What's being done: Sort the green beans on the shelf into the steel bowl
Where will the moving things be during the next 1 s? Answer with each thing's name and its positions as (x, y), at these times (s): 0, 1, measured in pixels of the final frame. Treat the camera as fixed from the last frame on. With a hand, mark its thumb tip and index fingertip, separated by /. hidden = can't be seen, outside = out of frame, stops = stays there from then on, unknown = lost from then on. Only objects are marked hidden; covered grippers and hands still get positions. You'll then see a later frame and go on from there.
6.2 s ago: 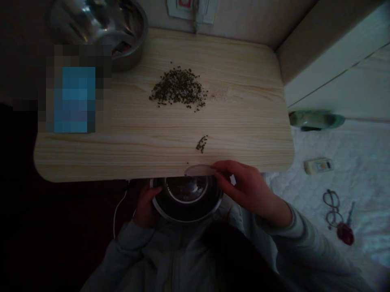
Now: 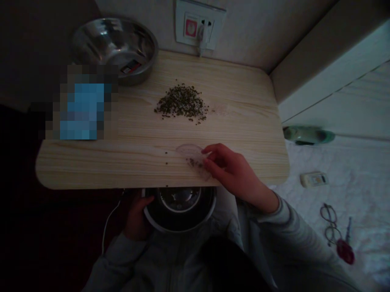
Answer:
clear plastic protractor: (193, 158) (146, 150)
right hand: (204, 163)/(200, 157) (158, 145)/(153, 141)

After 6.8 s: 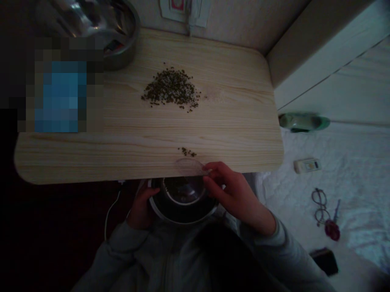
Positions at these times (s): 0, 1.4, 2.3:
clear plastic protractor: (191, 167) (207, 173) (227, 126)
right hand: (205, 180)/(201, 171) (212, 186)/(210, 180) (238, 125)/(234, 123)

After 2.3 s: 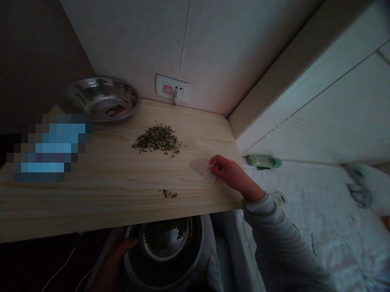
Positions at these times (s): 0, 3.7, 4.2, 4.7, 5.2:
clear plastic protractor: (204, 169) (181, 202) (168, 216) (186, 201) (192, 196)
right hand: (213, 169)/(210, 167) (196, 202)/(188, 194) (185, 217)/(176, 209) (199, 205)/(193, 195) (203, 200)/(199, 190)

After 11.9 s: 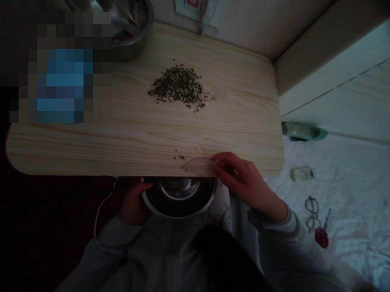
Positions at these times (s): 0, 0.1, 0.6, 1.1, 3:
clear plastic protractor: (200, 166) (199, 168) (193, 170) (203, 161) (189, 159)
right hand: (219, 171)/(211, 163) (218, 173)/(210, 164) (212, 174)/(205, 165) (220, 167)/(214, 158) (204, 164)/(197, 153)

